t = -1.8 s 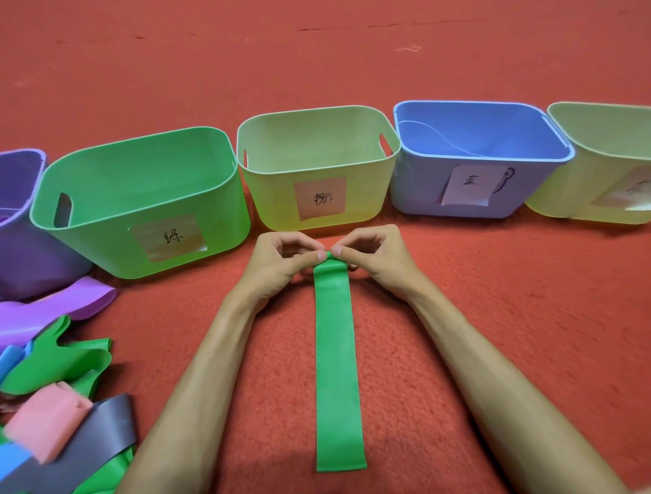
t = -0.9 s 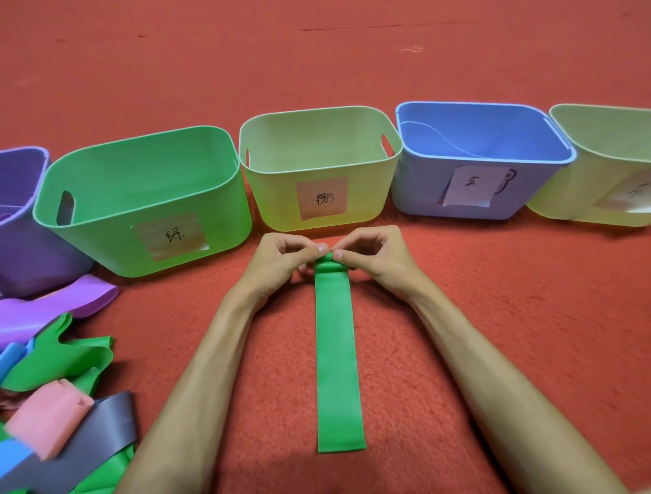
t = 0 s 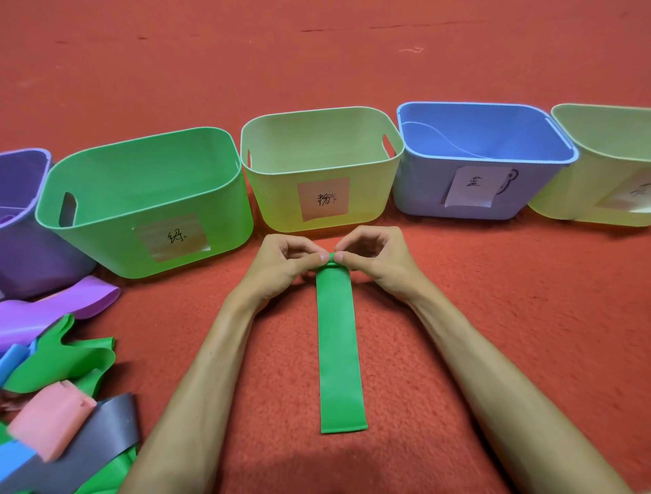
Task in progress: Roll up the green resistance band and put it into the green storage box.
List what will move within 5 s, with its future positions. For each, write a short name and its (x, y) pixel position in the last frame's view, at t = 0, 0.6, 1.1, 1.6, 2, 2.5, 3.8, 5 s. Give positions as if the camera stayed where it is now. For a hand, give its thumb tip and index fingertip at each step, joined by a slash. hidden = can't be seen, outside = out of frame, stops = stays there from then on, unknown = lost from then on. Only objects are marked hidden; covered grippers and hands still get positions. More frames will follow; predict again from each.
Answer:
green resistance band: (339, 344) (338, 337) (337, 336) (339, 333) (339, 330) (336, 321) (336, 303) (334, 291)

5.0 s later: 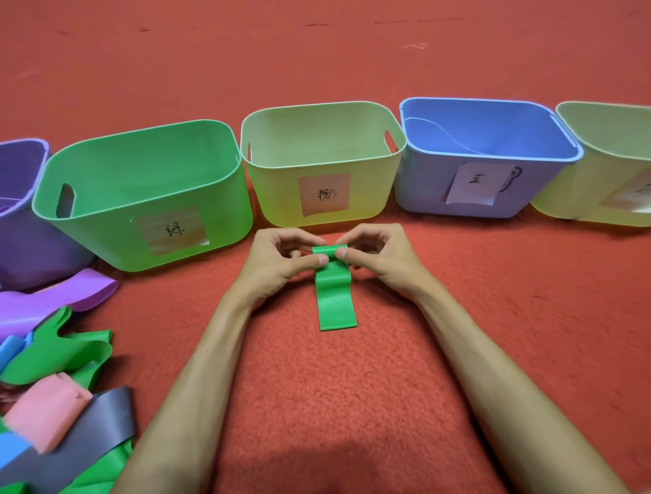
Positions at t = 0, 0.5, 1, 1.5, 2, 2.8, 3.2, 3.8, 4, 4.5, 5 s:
green resistance band: (334, 287) (332, 282) (333, 279) (335, 274) (333, 272) (334, 268) (331, 260) (330, 253) (332, 253) (251, 256) (117, 102)
left hand: (327, 260)/(325, 246) (328, 258)/(328, 247) (326, 255)/(325, 253) (329, 250)/(326, 252) (329, 259)/(326, 246) (328, 252)/(329, 256) (328, 262)/(328, 251) (328, 261)/(328, 249) (327, 265)/(325, 251) (261, 274)/(245, 261) (138, 132)/(115, 122)
right hand: (340, 253)/(340, 249) (338, 250)/(338, 247) (337, 254)/(337, 245) (339, 255)/(336, 246) (339, 250)/(337, 252) (339, 253)/(338, 250) (336, 253)/(337, 255) (336, 256)/(339, 248) (334, 260)/(341, 249) (252, 273)/(254, 251) (126, 125)/(120, 103)

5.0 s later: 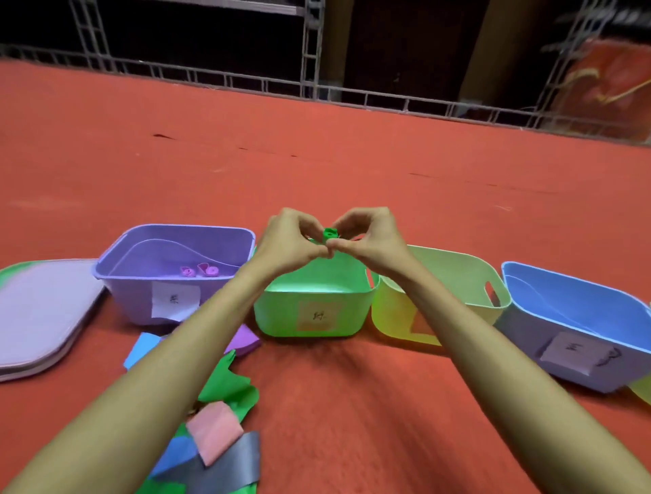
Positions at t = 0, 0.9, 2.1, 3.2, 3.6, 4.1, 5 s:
green resistance band: (331, 234) hidden (330, 277) stops
green resistance band: (228, 387) (228, 387) (226, 380) (498, 467) (481, 459) outside outside
left hand: (335, 253)/(325, 245) (318, 289)/(322, 282) (245, 339)/(244, 347) (427, 381)/(443, 430) (453, 363)/(456, 384) (417, 405)/(417, 406) (445, 448)/(445, 434)
right hand: (331, 248)/(334, 236) (335, 279)/(333, 276) (240, 370)/(242, 368) (512, 422)/(511, 393) (485, 465)/(495, 442) (457, 491)/(471, 483) (458, 456)/(457, 450)

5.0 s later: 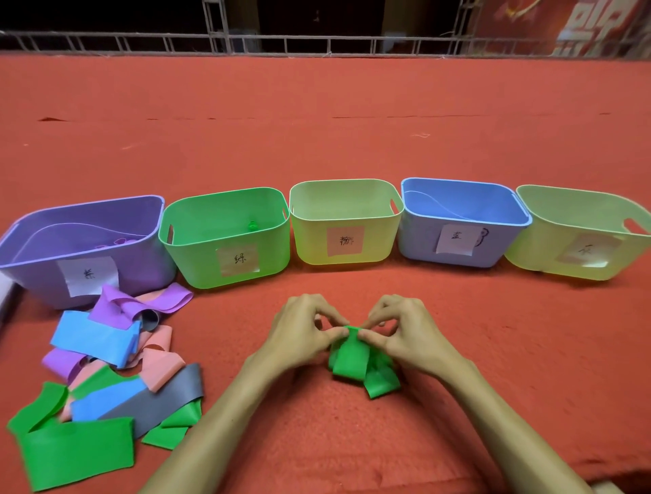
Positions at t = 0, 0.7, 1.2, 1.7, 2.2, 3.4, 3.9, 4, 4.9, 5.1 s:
green resistance band: (362, 361) (361, 323) (356, 269) (344, 287) (341, 348) (340, 356) stops
left hand: (351, 331)/(350, 322) (340, 272)/(341, 272) (356, 289)/(355, 271) (351, 364)/(357, 369) (362, 435)/(391, 468) (335, 265)/(338, 271) (335, 264)/(340, 272) (334, 262)/(341, 272) (335, 277)/(339, 273) (336, 278)/(338, 272)
right hand: (358, 333)/(360, 330) (363, 276)/(358, 275) (359, 212)/(360, 216) (366, 189)/(363, 189) (342, 269)/(340, 268) (344, 270)/(340, 268) (343, 268)/(343, 267) (344, 269)/(342, 267) stops

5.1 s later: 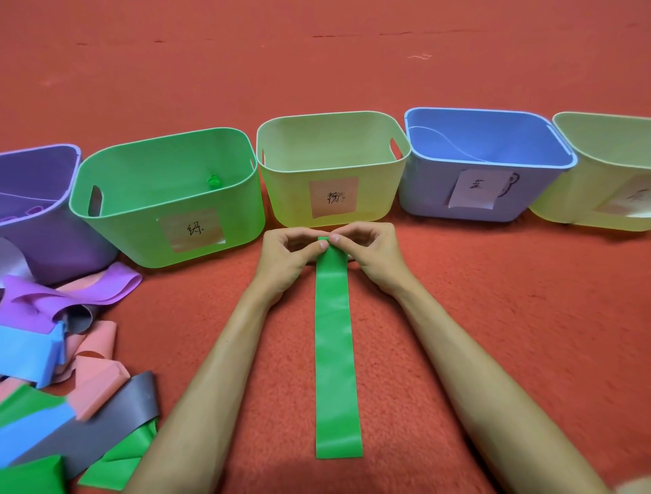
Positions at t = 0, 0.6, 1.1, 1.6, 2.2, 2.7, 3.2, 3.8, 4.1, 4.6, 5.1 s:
green resistance band: (334, 345) (334, 348) (335, 348) (335, 346) (337, 340) (337, 334) (338, 329) (340, 322) (338, 318) (338, 313) (339, 305)
left hand: (325, 246)/(327, 239) (322, 249)/(321, 241) (325, 249)/(324, 246) (327, 241)/(327, 254) (329, 242)/(329, 248) (328, 249)/(326, 248) (327, 248)/(327, 253) (328, 248)/(328, 253) (326, 255)/(325, 247) (329, 255)/(329, 248) (329, 249)/(329, 253)
right hand: (333, 239)/(332, 238) (333, 240)/(332, 244) (336, 245)/(335, 243) (337, 243)/(336, 243) (338, 245)/(337, 244) (331, 249)/(335, 249) (335, 253)/(337, 245) stops

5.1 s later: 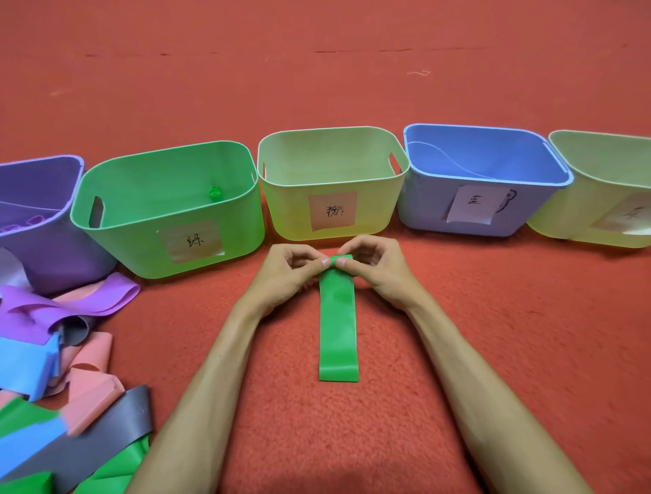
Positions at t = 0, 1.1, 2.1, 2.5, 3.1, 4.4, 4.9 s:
green resistance band: (338, 319) (333, 300) (332, 286) (332, 285) (332, 281) (332, 269) (336, 263)

